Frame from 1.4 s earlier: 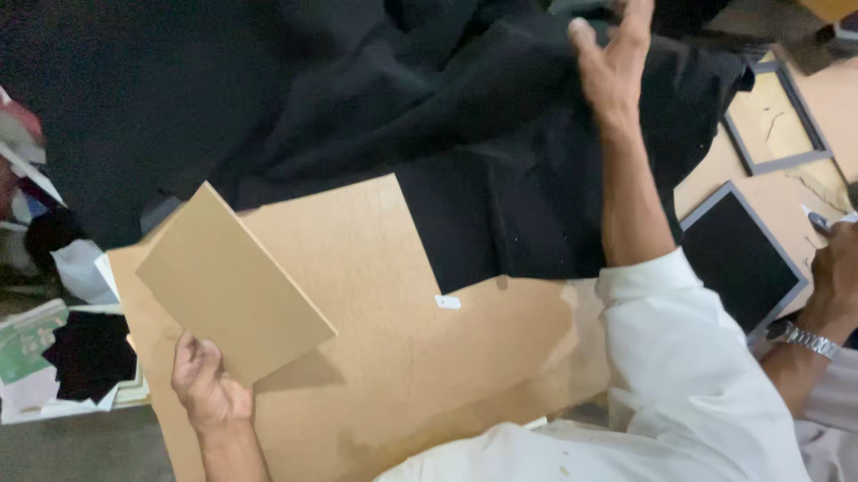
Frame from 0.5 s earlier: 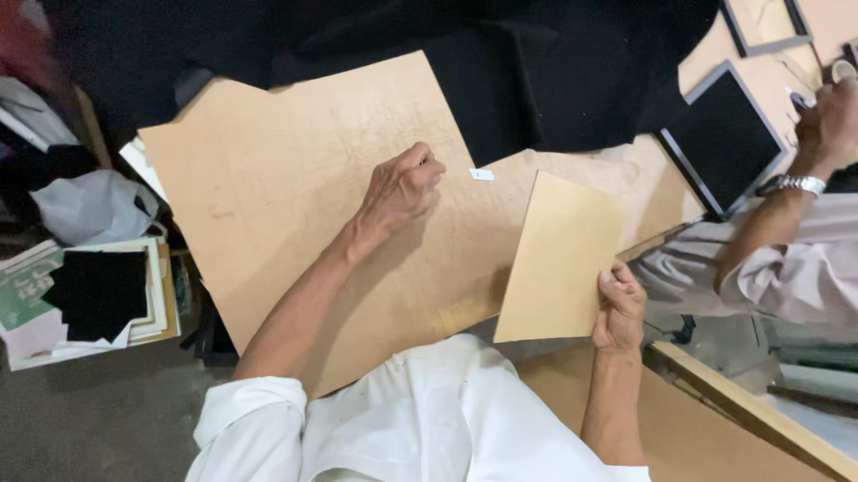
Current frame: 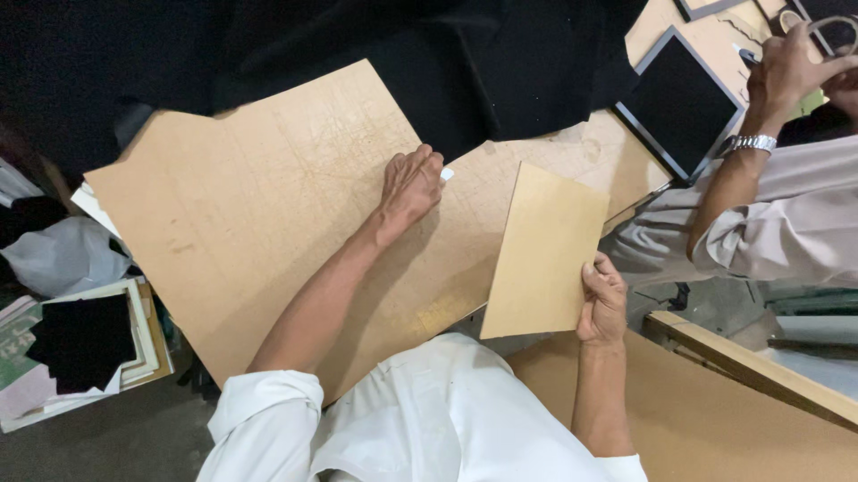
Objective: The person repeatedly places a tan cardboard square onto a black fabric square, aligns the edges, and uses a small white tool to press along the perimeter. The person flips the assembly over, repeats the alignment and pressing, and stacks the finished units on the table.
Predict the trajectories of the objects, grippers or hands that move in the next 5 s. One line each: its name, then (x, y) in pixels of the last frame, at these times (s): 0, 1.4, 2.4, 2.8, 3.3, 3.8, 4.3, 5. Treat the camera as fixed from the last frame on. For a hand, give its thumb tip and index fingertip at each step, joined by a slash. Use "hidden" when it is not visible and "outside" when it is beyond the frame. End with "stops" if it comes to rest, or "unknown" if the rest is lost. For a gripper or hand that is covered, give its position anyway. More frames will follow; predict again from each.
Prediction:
tan cardboard square: (547, 252) (569, 217) (535, 211) (583, 154) (500, 175) (386, 167) (391, 174) (395, 181)
large black fabric sheet: (402, 40) (386, 9) (373, 28) (379, 43) (370, 60) (387, 38) (499, 105) (502, 130)
small white blade: (446, 174) (552, 224) stops
left hand: (437, 174)/(432, 176) (231, 107)/(186, 76) (175, 83)/(167, 72) (319, 175)/(318, 185) (327, 276)/(319, 274) (326, 223)/(316, 213) (334, 234)/(324, 219) (329, 237)/(322, 223)
right hand: (588, 265)/(584, 256) (605, 235)/(601, 223) (590, 229)/(588, 219) (626, 191)/(624, 182) (560, 188)/(557, 174) (449, 155)/(457, 136) (513, 231)/(512, 215) (518, 240)/(508, 221)

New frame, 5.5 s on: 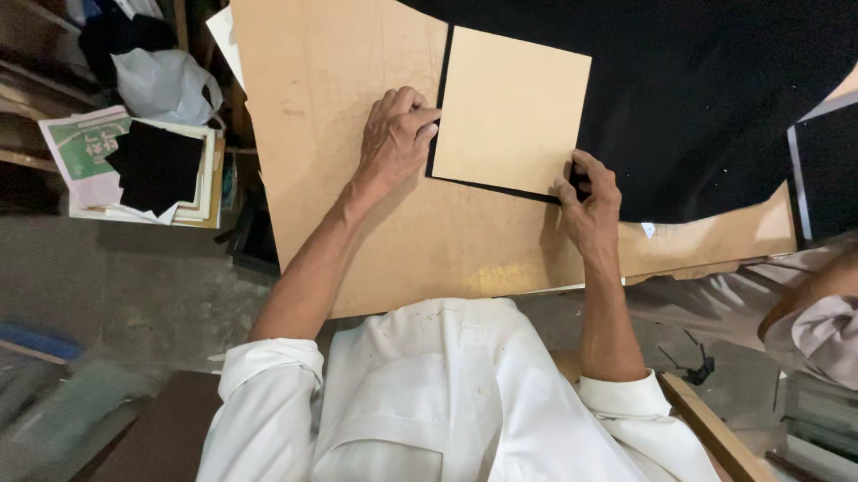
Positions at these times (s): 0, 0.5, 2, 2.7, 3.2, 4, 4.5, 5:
small white blade: (648, 229) (648, 229) (648, 229) (653, 240) (649, 239) (646, 262) (639, 135) (504, 27)
left hand: (434, 130)/(439, 116) (431, 131)/(439, 118) (422, 126)/(435, 116) (509, 145)/(509, 103) (514, 177)/(515, 103) (521, 179)/(520, 93) (530, 172)/(523, 76) (536, 168)/(516, 67)
right hand: (560, 182)/(575, 154) (558, 188)/(573, 160) (556, 185)/(575, 154) (643, 239)/(650, 238) (642, 240)/(651, 238) (653, 268)/(658, 261) (645, 145)/(646, 139) (522, 32)/(517, 22)

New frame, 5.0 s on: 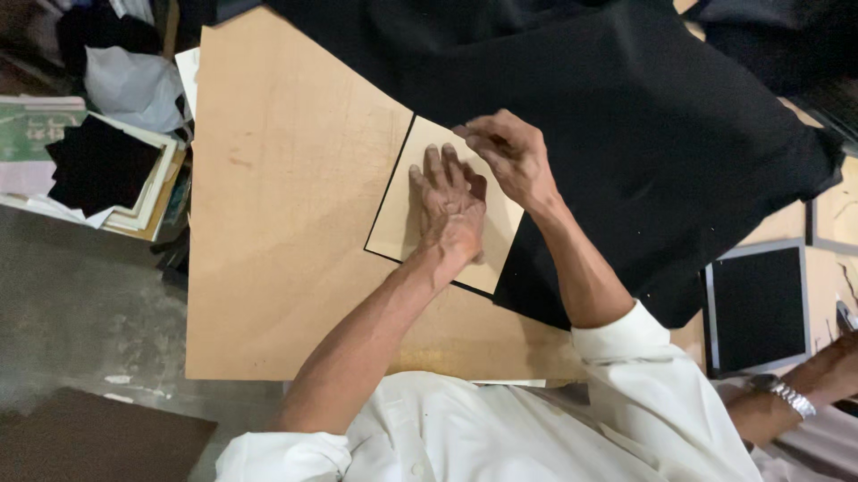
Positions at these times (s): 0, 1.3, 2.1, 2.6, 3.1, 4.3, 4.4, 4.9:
small white blade: (459, 131) (415, 109) (430, 121) (516, 162) (546, 178) (544, 180) (543, 181) (499, 298)
left hand: (473, 260)/(468, 165) (468, 239)/(468, 175) (473, 253)/(464, 174) (477, 271)/(461, 165) (479, 270)/(463, 166) (471, 286)/(509, 186) stops
right hand: (474, 140)/(470, 130) (434, 119)/(424, 107) (445, 128)/(444, 126) (532, 170)/(520, 165) (560, 183)/(557, 185) (540, 190)/(538, 188) (541, 191)/(538, 188) (489, 312)/(492, 314)

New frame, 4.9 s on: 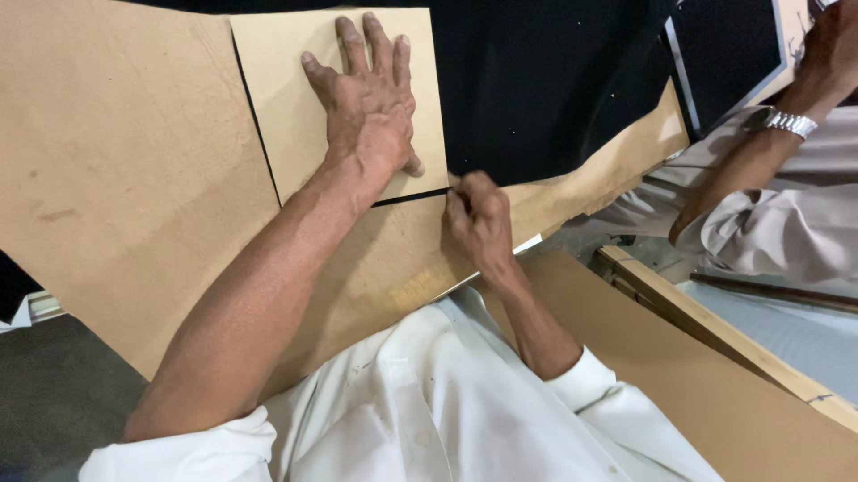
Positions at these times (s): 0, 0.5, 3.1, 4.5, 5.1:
tan cardboard square: (343, 107) (347, 142) (238, 175) (472, 188) outside
large black fabric sheet: (536, 60) (536, 60) (536, 60) outside outside
small white blade: (453, 181) (418, 227) (431, 229) stops
left hand: (417, 180)/(398, 37) (397, 139)/(332, 43) (199, 262)/(173, 251) outside (306, 210)/(312, 201)
right hand: (453, 193)/(457, 194) (430, 227)/(434, 212) outside (542, 189)/(548, 160) outside

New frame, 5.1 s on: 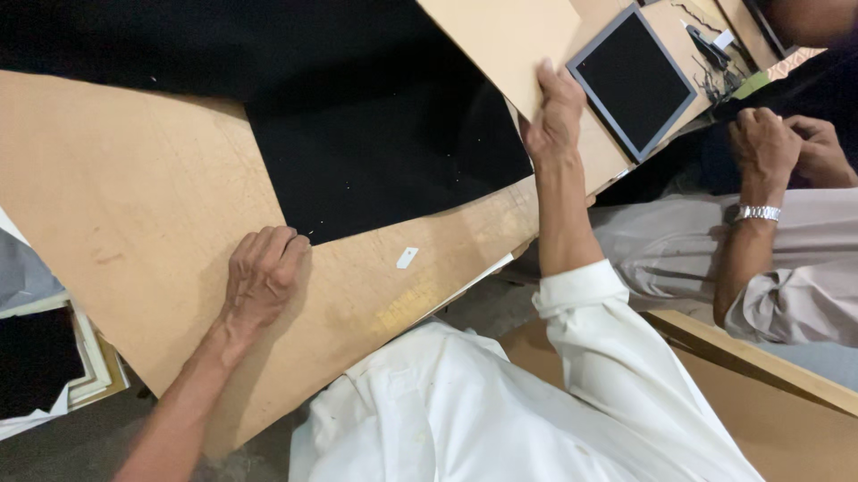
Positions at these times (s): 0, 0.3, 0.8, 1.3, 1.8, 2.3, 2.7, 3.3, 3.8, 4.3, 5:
tan cardboard square: (509, 33) (449, 34) (449, 34) (449, 34) (449, 34) (449, 34) (449, 34) (449, 34) (449, 34) outside (349, 166)
large black fabric sheet: (335, 87) (344, 91) (361, 108) (383, 151) (388, 157) (388, 147) (389, 158) (382, 152) (428, 58) stops
small white blade: (406, 257) (406, 257) (406, 257) (406, 257) (404, 265) (405, 267) (405, 268) (423, 297) hidden hidden hidden
left hand: (298, 249)/(302, 241) (295, 254)/(300, 246) (289, 265)/(290, 262) (292, 263)/(293, 264) (293, 261)/(289, 262) (289, 252)/(285, 257) (291, 245)/(286, 248) (277, 270)/(275, 261) (362, 33)/(324, 6) outside (277, 196)/(286, 193)
right hand: (550, 61)/(539, 61) (517, 146)/(537, 142) (536, 192)/(542, 196) (429, 285)/(430, 267) (405, 297)/(406, 268) (418, 299)/(405, 265) (408, 317)/(405, 278) (443, 326)/(421, 315) (451, 314)/(438, 296) (490, 97)/(490, 98) (432, 203)/(436, 177)

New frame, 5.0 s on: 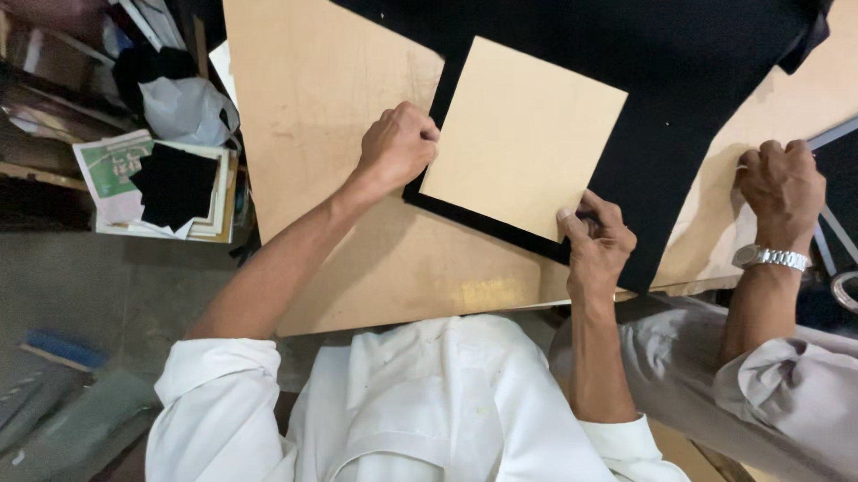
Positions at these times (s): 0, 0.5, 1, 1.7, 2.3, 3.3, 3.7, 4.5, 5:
tan cardboard square: (524, 138) (489, 148) (486, 148) (493, 152) stops
right hand: (565, 210)/(581, 186) (533, 210)/(546, 188) (535, 214)/(549, 192) (540, 217)/(554, 198) (538, 219)/(553, 198) (536, 222)/(549, 204) (536, 219)/(550, 200) stops

